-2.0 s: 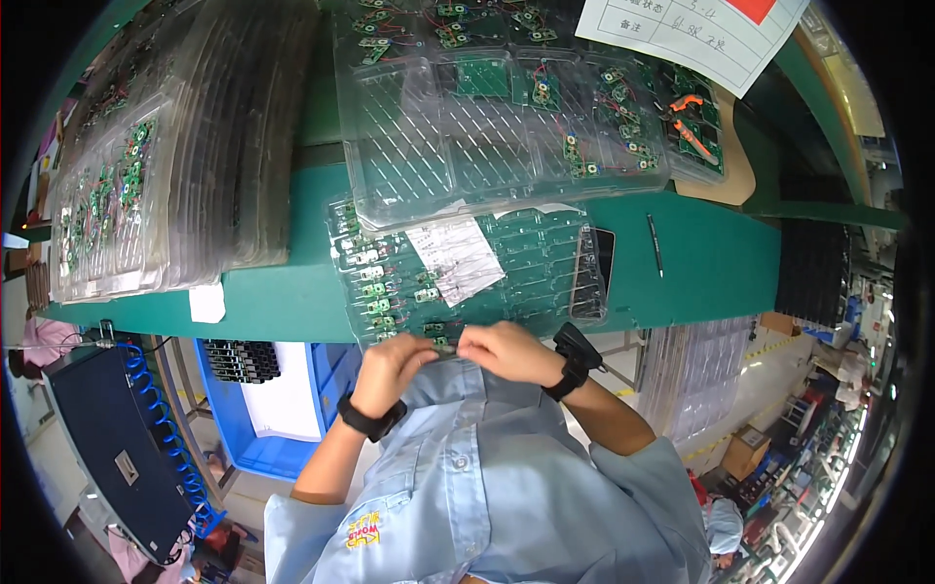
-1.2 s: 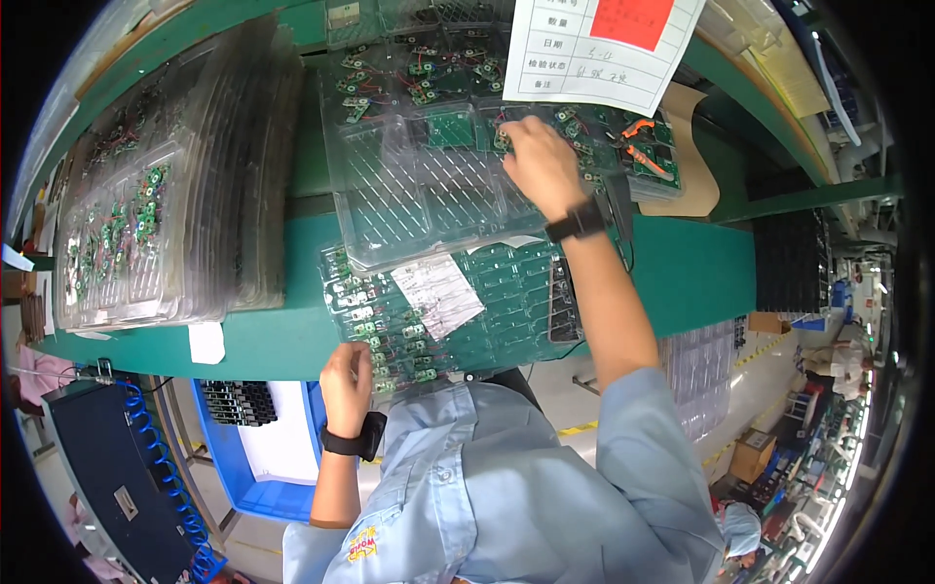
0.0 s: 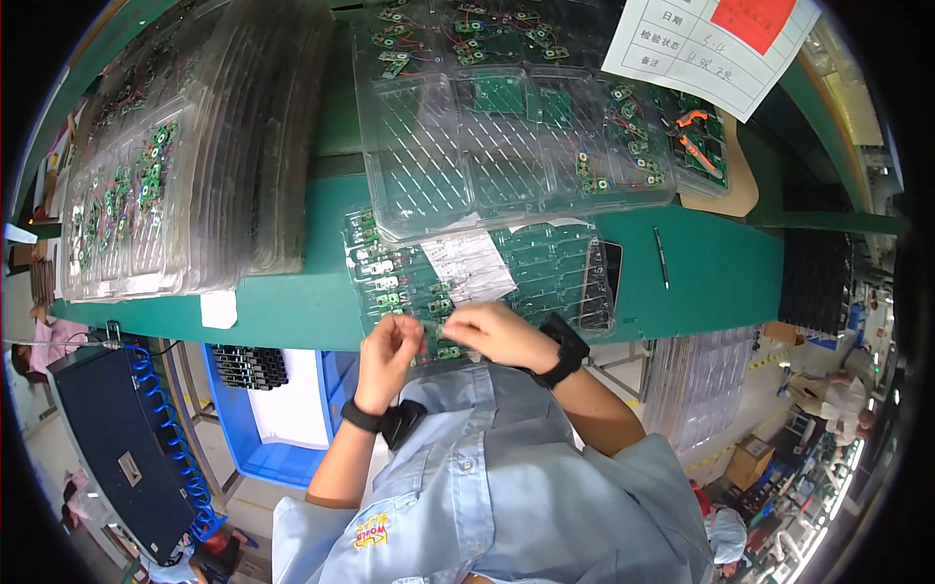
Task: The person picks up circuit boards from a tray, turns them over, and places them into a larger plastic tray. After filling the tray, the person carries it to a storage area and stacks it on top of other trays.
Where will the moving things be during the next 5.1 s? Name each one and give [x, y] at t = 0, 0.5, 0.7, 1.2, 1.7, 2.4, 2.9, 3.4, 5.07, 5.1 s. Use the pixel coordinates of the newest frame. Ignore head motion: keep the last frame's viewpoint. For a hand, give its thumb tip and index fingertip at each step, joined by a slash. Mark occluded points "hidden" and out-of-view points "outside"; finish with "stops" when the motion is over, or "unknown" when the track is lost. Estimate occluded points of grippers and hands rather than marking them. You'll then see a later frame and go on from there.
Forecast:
small green circuit board with wires: [431, 331] [444, 275] hidden hidden hidden [447, 274] stops
small green circuit board with wires: [583, 165] [583, 165] [583, 165] [583, 165] [581, 128] [464, 374] [431, 252] hidden hidden hidden
left hand: [418, 327]/[416, 329] [443, 301]/[443, 273] [439, 298]/[436, 271] [425, 303]/[428, 281] [431, 308]/[437, 284] [439, 392]/[454, 376] [417, 279]/[427, 266] [416, 275]/[422, 260] [419, 252]/[418, 244] [419, 250]/[419, 242]
right hand: [445, 328]/[453, 333] [449, 268]/[466, 266] [497, 261]/[502, 249] [587, 146]/[583, 142] [606, 136]/[604, 130] [464, 383]/[448, 366] [453, 263]/[446, 255] [568, 226]/[554, 211] [443, 249]/[443, 239] [446, 247]/[446, 238]

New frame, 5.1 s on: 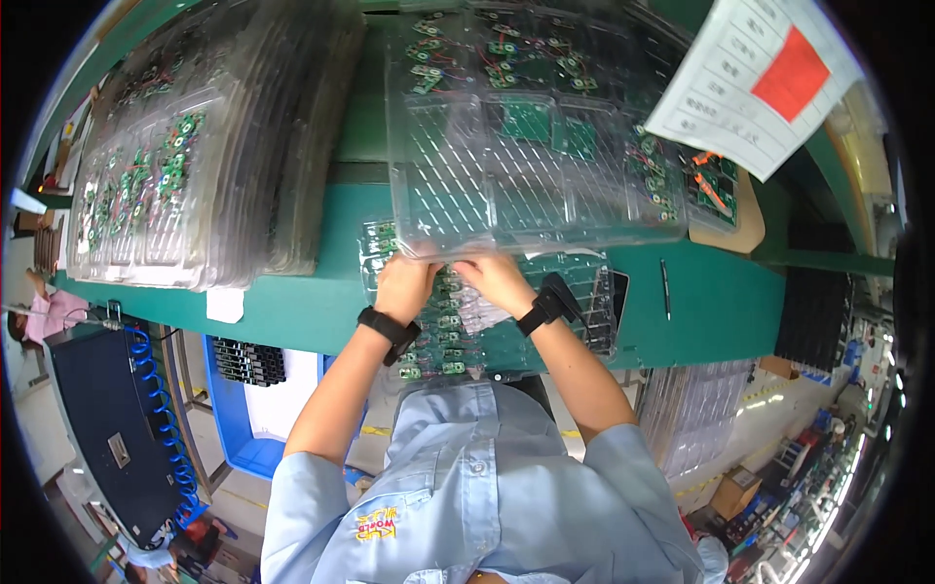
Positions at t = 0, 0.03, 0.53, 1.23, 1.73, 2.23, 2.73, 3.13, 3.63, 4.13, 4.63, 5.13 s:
small green circuit board with wires: hidden hidden hidden hidden [660, 352] [573, 387] [504, 361] [498, 340] [513, 343] stops
small green circuit board with wires: hidden hidden hidden hidden hidden hidden hidden hidden hidden hidden [651, 152] [643, 277]
left hand: [432, 267]/[432, 259] [432, 264]/[433, 256] [393, 283]/[391, 268] [423, 400]/[416, 383] [612, 381]/[597, 356] [554, 378]/[554, 365] [474, 359]/[468, 352] [487, 346]/[482, 338] [502, 349]/[501, 340] [516, 379]/[521, 359] [508, 376]/[510, 355] [585, 362]/[583, 338]
right hand: [456, 266]/[456, 256] [459, 263]/[459, 254] [485, 282]/[501, 279] [628, 159]/[615, 146] [666, 308]/[660, 303] [592, 360]/[588, 352] [523, 350]/[522, 348] [528, 349]/[530, 343] [526, 345]/[518, 331] [537, 347]/[529, 338] [663, 176]/[658, 156] [653, 270]/[648, 256]

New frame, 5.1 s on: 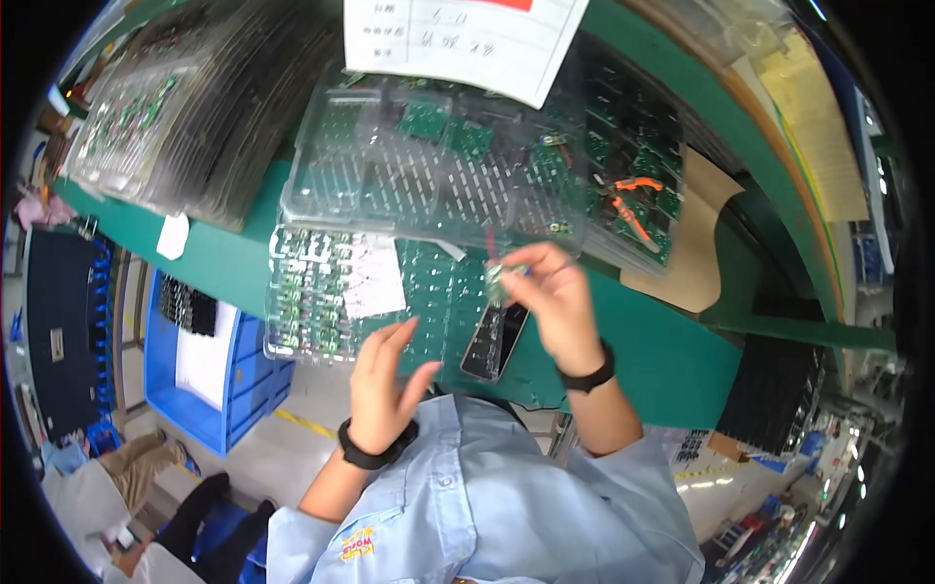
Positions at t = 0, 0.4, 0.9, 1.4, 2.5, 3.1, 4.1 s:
small green circuit board with wires: [498, 280] [427, 353] [408, 358] [390, 335] hidden [382, 350] [382, 350]
left hand: [421, 359]/[415, 328] [417, 368]/[418, 336] [390, 375]/[398, 353] [377, 342]/[385, 328] [395, 333]/[387, 313] [375, 315]/[365, 313] [369, 323]/[371, 301]
right hand: [506, 273]/[506, 258] [442, 357]/[437, 327] [432, 366]/[429, 352] [403, 340]/[413, 345] [403, 320]/[399, 316] [401, 313]/[402, 314] [568, 140]/[566, 132]

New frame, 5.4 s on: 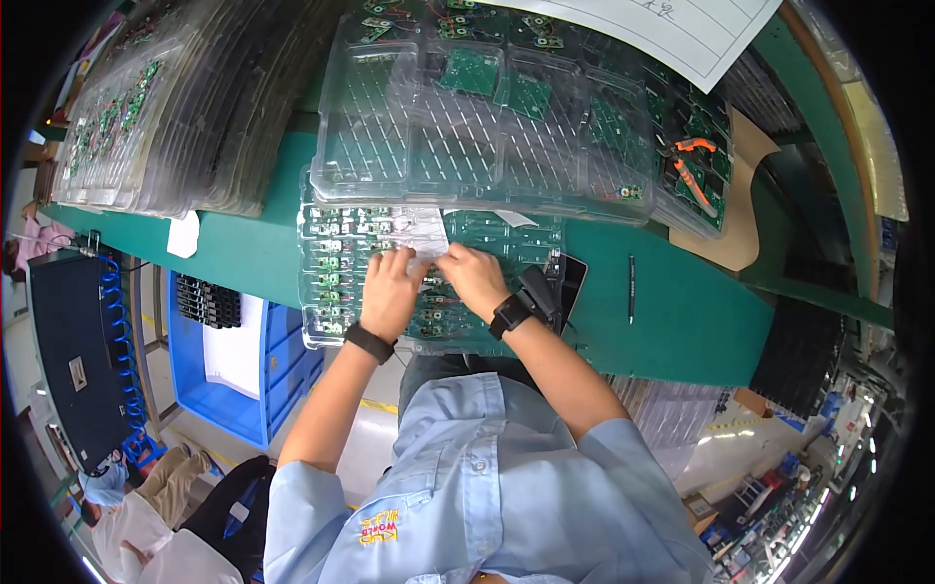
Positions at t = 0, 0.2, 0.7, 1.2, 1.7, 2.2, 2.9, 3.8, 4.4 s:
small green circuit board with wires: [630, 193] [630, 193] [632, 190] [513, 322] [473, 368] [454, 289] [436, 280] [438, 252] [432, 259]
left hand: [412, 279]/[426, 262] [424, 287]/[431, 267] [420, 285]/[428, 269] [455, 331]/[462, 304] [450, 377]/[464, 359] [430, 296]/[443, 276] [421, 293]/[423, 283] [416, 269]/[425, 255] [309, 303]/[314, 271]
right hand: [445, 268]/[445, 265] [450, 268]/[451, 265] [631, 191]/[629, 178] [541, 318]/[541, 307] [471, 376]/[447, 352] [447, 300]/[433, 288] [461, 269]/[450, 271] [453, 265]/[454, 262] [549, 42]/[526, 5]

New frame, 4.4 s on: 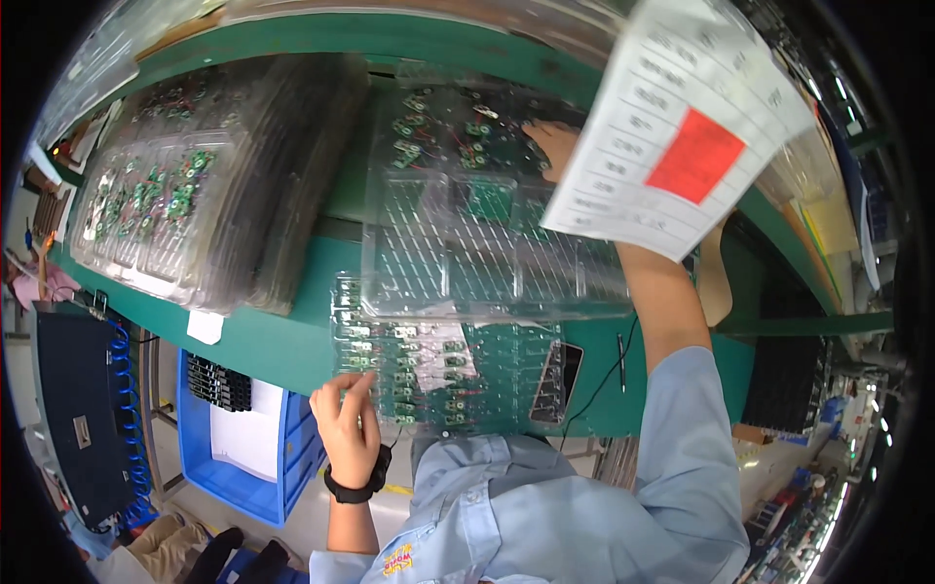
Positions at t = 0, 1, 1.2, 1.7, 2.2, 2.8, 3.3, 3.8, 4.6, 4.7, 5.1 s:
small green circuit board with wires: hidden [501, 361] [474, 392] [474, 409] [446, 332] hidden hidden hidden hidden hidden [449, 346]
small green circuit board with wires: hidden [525, 336] [507, 377] [507, 428] [506, 399] [505, 366] [469, 359] [453, 343] [466, 357] [460, 355] [429, 347]
left hand: [360, 401]/[366, 375] [469, 391]/[465, 363] [474, 401]/[474, 378] [465, 412]/[476, 402] [439, 337]/[442, 332] [447, 350]/[449, 335] [468, 367]/[466, 351] [444, 352]/[448, 335] [457, 368]/[464, 350] [448, 368]/[456, 352] [414, 357]/[423, 344]
right hand: [545, 163]/[523, 126] [518, 346]/[517, 330] [499, 383]/[495, 371] [482, 412]/[473, 414] [476, 337]/[476, 348] [504, 346]/[491, 346] [485, 351]/[470, 353] [478, 348]/[473, 353] [482, 350]/[471, 342] [470, 358]/[461, 350] [465, 343]/[460, 332]

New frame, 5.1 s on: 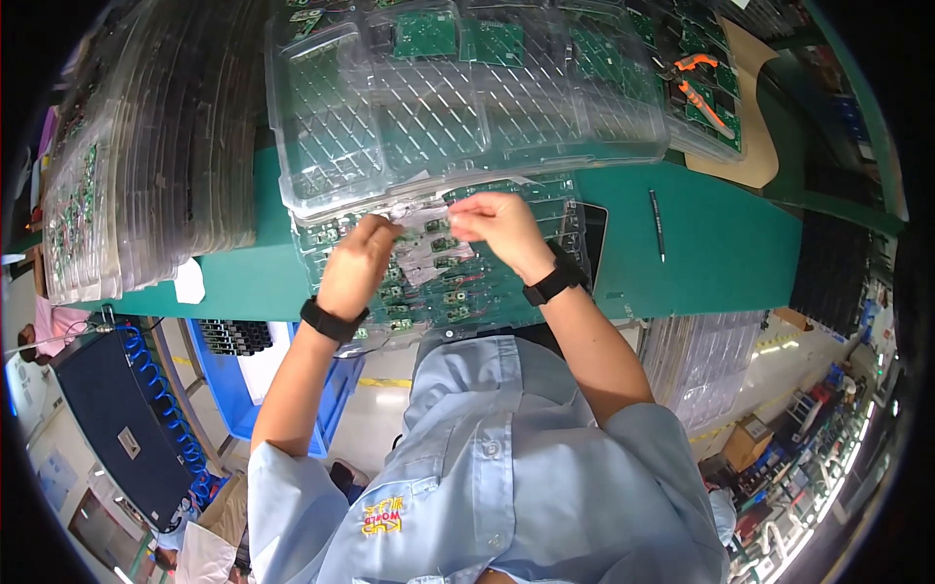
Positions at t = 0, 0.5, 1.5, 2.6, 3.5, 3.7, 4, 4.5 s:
small green circuit board with wires: hidden hidden [486, 245] [373, 182] hidden hidden hidden hidden
left hand: [393, 250]/[400, 232] [363, 204]/[366, 184] [418, 325]/[400, 293] [341, 214]/[339, 203] [306, 263]/[292, 245] [258, 281]/[239, 264] [196, 176]/[180, 139] [321, 36]/outside
right hand: [454, 220]/[448, 208] [490, 276]/[477, 260] [489, 245]/[480, 217] [411, 161]/[408, 157] [409, 149]/[409, 141] [401, 165]/[402, 143] [429, 294]/[417, 274] [507, 308]/[502, 288]

